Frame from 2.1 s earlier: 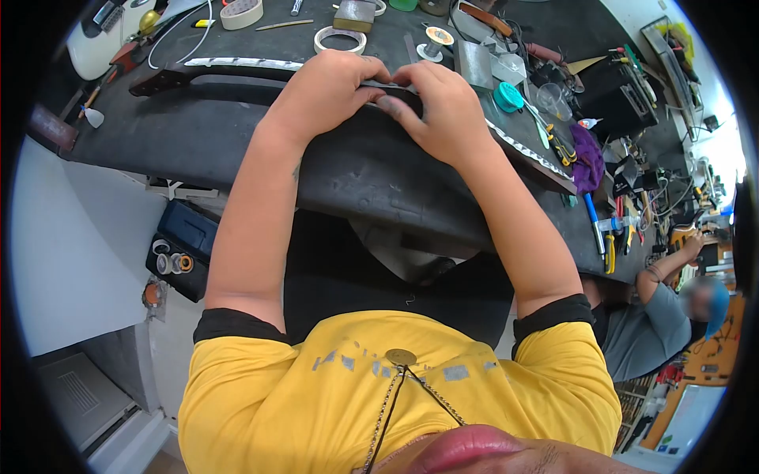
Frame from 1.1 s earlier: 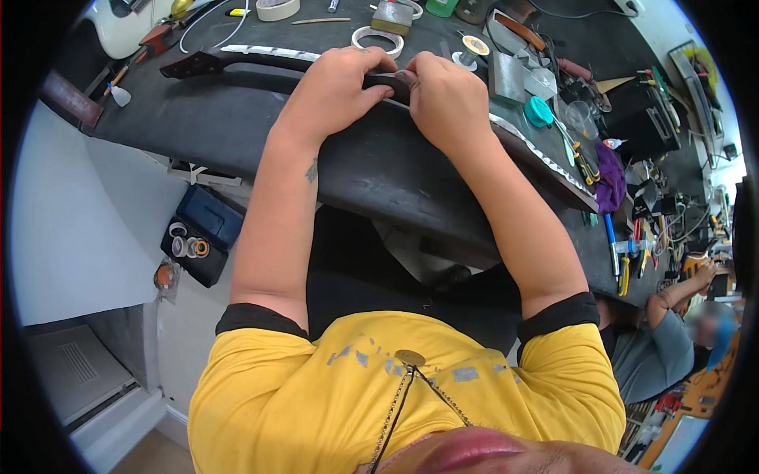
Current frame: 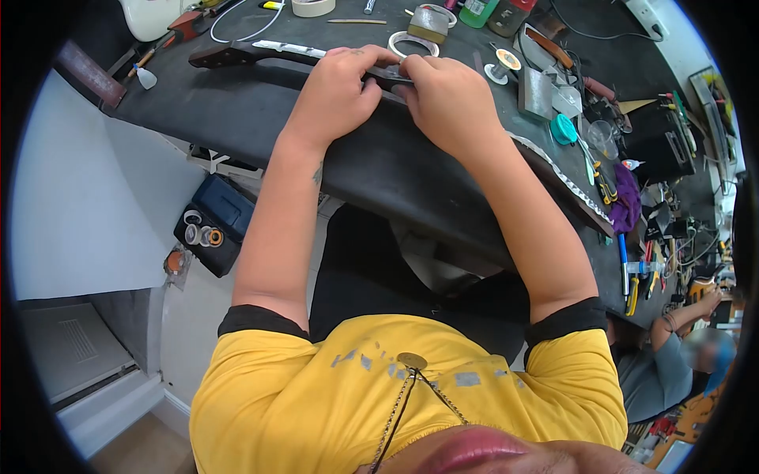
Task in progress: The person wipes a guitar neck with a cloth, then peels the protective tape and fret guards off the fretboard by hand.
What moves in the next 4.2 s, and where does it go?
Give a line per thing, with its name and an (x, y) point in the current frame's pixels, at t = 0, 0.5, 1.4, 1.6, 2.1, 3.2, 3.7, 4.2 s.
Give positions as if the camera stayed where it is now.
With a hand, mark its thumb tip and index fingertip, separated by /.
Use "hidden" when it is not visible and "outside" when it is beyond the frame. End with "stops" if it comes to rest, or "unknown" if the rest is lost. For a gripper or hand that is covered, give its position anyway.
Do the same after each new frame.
dark wooden guitar neck: (394, 83) (382, 80) (350, 72) (351, 70) (349, 68) (321, 54) (300, 53) (286, 51)
white protective tape strip: (389, 72) (388, 68) (346, 63) (344, 59) (348, 57) (302, 45) (286, 42) (276, 38)
left hand: (369, 79)/(395, 57) (360, 79)/(388, 52) (334, 71)/(345, 51) (333, 66)/(341, 49) (333, 51)/(335, 48) (279, 55)/(272, 32) (267, 63)/(258, 27) (253, 59)/(228, 26)
right hand: (403, 84)/(413, 74) (398, 71)/(409, 66) (361, 69)/(365, 61) (361, 60)/(368, 58) (352, 63)/(366, 57) (306, 45)/(321, 39) (301, 39)/(315, 35) (287, 36)/(299, 34)

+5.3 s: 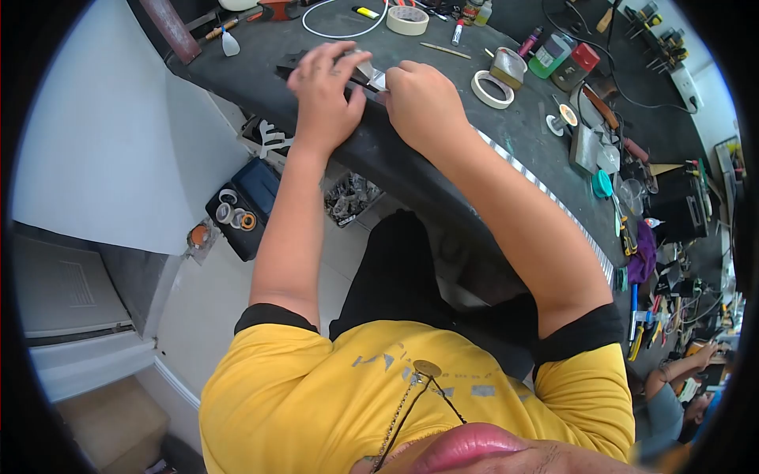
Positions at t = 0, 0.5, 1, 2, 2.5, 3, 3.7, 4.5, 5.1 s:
dark wooden guitar neck: (486, 145) (455, 143) (534, 184) (519, 185) (535, 200) (545, 209) (554, 217) (534, 199) (549, 210)
white protective tape strip: (489, 142) (451, 137) (538, 185) (524, 183) (540, 197) (550, 204) (561, 211) (542, 193) (555, 206)
left hand: (356, 86)/(362, 52) (383, 75)/(385, 65) (421, 96)/(421, 88) (478, 150)/(484, 138) (503, 178)/(510, 170) (527, 192)/(534, 188) (549, 209)/(548, 197) (571, 242)/(574, 236) (584, 254)/(589, 248)
right hand: (380, 100)/(395, 89) (389, 93)/(412, 90) (437, 111)/(447, 105) (540, 232)/(558, 214) (542, 231)/(560, 225) (553, 224)/(559, 225) (563, 235)/(574, 217) (581, 259)/(590, 256) (587, 268)/(594, 263)

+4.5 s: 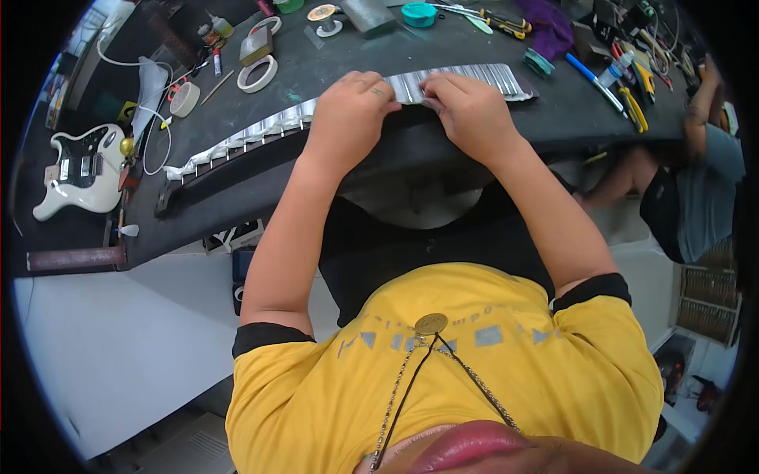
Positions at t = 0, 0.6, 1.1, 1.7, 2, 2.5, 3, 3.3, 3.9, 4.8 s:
dark wooden guitar neck: (306, 126) (323, 117) (347, 109) (364, 104) (378, 100) (369, 102) (366, 102) (377, 104) (398, 96) (289, 148)
white protective tape strip: (306, 114) (324, 108) (346, 102) (363, 97) (378, 93) (370, 92) (367, 93) (379, 92) (405, 86) (291, 142)
left hand: (394, 104)/(387, 97) (418, 97)/(416, 88) (438, 94)/(426, 90) (455, 92)/(446, 85) (471, 91)/(465, 81) (469, 96)/(463, 79) (480, 87)/(466, 78) (473, 74)/(458, 67) (346, 100)/(340, 88) (178, 195)/(165, 186)
right hand: (429, 102)/(430, 91) (446, 102)/(445, 90) (482, 104)/(487, 91) (489, 84)/(486, 74) (503, 94)/(504, 84) (504, 81)/(498, 73) (503, 78)/(498, 72) (500, 76)/(496, 69) (512, 80)/(511, 75) (325, 88)/(315, 71)

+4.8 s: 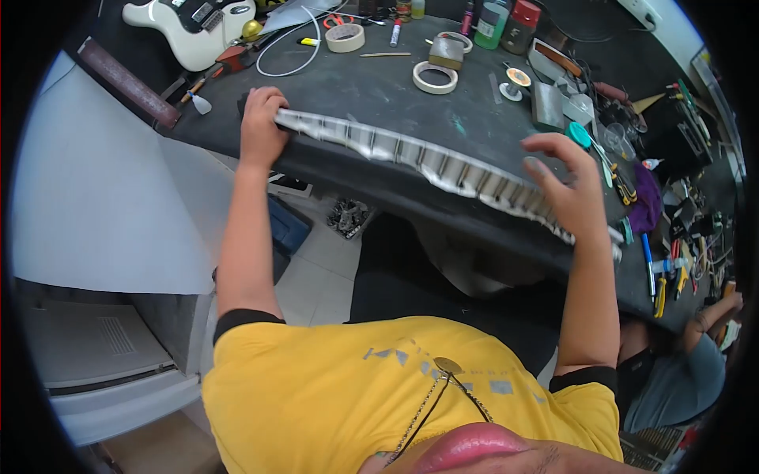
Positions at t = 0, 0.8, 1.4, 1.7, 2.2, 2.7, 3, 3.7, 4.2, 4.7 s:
dark wooden guitar neck: (421, 161) (299, 151) (304, 156) (324, 159) (324, 160) (345, 160) (344, 160) (355, 158) (365, 152) (377, 136)
white protective tape strip: (427, 159) (324, 134) (331, 135) (349, 139) (344, 138) (369, 134) (364, 136) (370, 134) (379, 132) (372, 119)
left hand: (288, 115)/(285, 97) (285, 121)/(242, 87) (282, 122)/(244, 88) (282, 121)/(249, 88) (281, 121)/(249, 89) (280, 121)/(254, 89) (280, 121)/(254, 89) (282, 119)/(258, 86) (286, 116)/(263, 84) (290, 111)/(279, 78)
right hand: (529, 165)/(529, 146) (268, 113)/(272, 93) (266, 106)/(272, 91) (273, 108)/(285, 105) (271, 108)/(287, 108) (287, 102)/(297, 101) (283, 102)/(293, 98) (294, 106)/(314, 102) (306, 100)/(329, 101) (324, 98)/(345, 97)

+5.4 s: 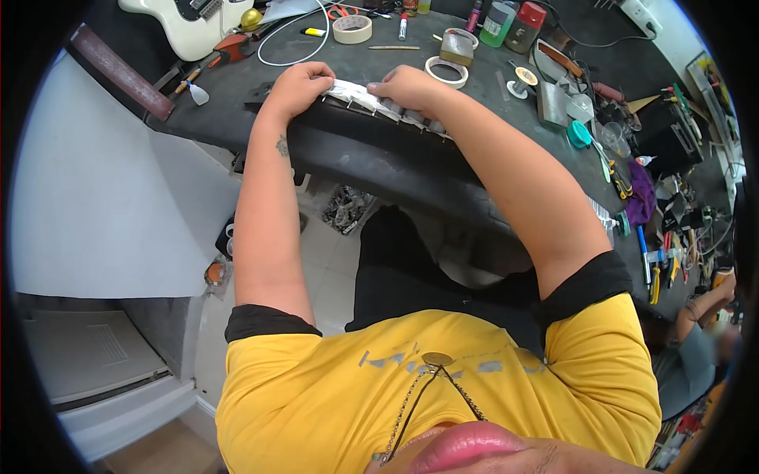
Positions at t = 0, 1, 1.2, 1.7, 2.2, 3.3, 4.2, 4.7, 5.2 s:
white protective tape strip: (427, 122) (373, 99) (387, 111) (405, 119) (453, 140) (467, 144) (479, 147) (482, 150) (488, 152)
left hand: (330, 82)/(331, 83) (352, 96)/(348, 84) (357, 98)/(353, 93) (397, 99)/(375, 90) (402, 93)/(394, 67) (393, 95)/(389, 82) stops
right hand: (364, 90)/(382, 99) (371, 102)/(379, 96) (386, 104)/(393, 100) (398, 98)/(400, 94) (396, 99)/(406, 104) (419, 103)/(431, 111) (451, 113)/(460, 124) (463, 121)/(471, 128) (480, 123)/(486, 131)

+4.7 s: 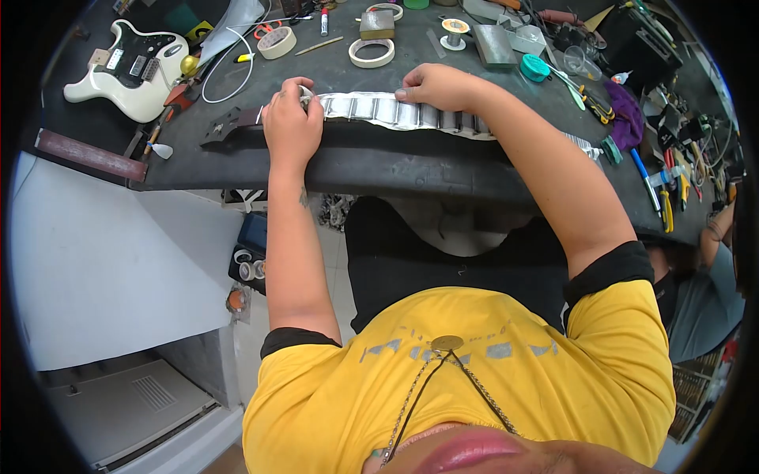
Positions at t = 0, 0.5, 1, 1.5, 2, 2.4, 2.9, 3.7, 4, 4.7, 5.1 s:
white protective tape strip: (422, 116) (429, 116) (437, 116) (440, 116) (437, 114) (438, 114) (440, 113) (447, 116) (446, 116) (450, 116) (455, 117)
right hand: (394, 93)/(408, 97) (410, 90)/(425, 95) (420, 95)/(427, 100) (428, 95)/(445, 101) (445, 97)/(455, 102) (459, 96)/(467, 103) (475, 98)/(483, 105) (494, 106)/(498, 108) (508, 110)/(513, 116) (526, 109)/(528, 116) (533, 113)/(537, 120)

